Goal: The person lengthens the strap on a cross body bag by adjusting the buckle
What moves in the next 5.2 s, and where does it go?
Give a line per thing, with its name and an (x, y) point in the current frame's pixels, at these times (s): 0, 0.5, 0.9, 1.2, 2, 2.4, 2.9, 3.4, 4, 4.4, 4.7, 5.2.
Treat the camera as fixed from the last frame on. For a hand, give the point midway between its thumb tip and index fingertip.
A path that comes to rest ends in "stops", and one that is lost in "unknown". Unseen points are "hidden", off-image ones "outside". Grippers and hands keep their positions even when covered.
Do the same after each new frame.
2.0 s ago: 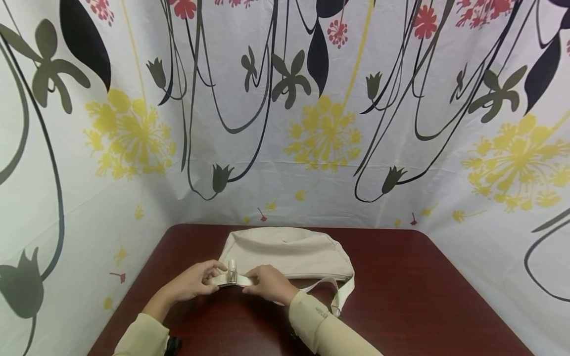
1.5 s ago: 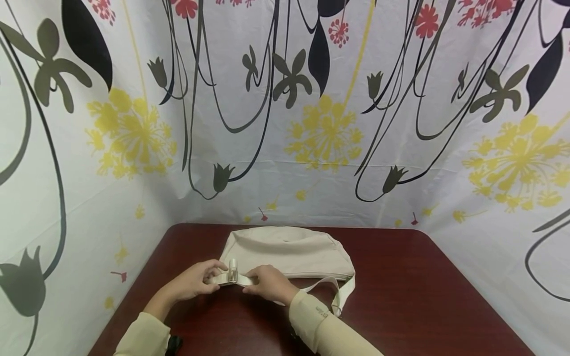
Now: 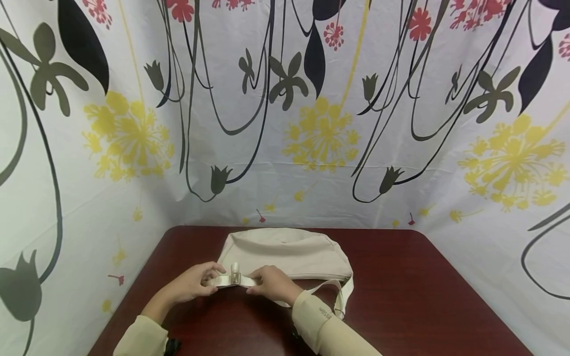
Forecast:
left hand: (227, 282) (226, 282) (226, 282) (226, 282) (226, 282) (226, 283) (225, 282) (228, 285) (240, 283) (265, 275) (276, 277) (274, 277)
right hand: (251, 287) (254, 290) (256, 291) (258, 291) (261, 291) (263, 291) (274, 290) (281, 290) (281, 284) stops

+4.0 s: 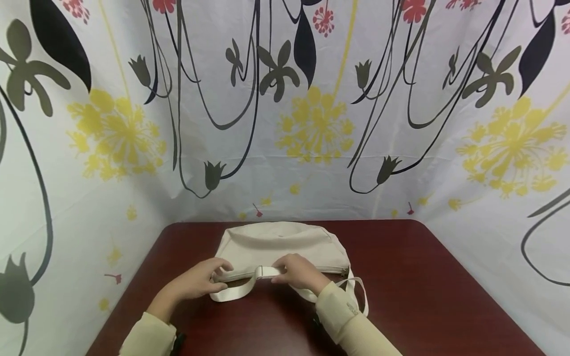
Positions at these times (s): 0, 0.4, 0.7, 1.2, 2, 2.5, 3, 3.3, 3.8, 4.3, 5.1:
left hand: (235, 279) (260, 270) (270, 273) (269, 272) (262, 269) stops
right hand: (277, 279) (277, 277) (276, 276) (276, 276) (275, 267) (274, 268) (275, 267) (276, 272) (275, 274) (273, 273) (270, 272)

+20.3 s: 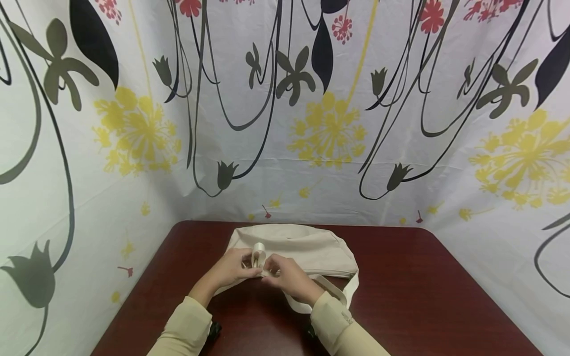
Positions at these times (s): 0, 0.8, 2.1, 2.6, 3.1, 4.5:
right hand: (269, 276) (271, 276) (280, 275) stops

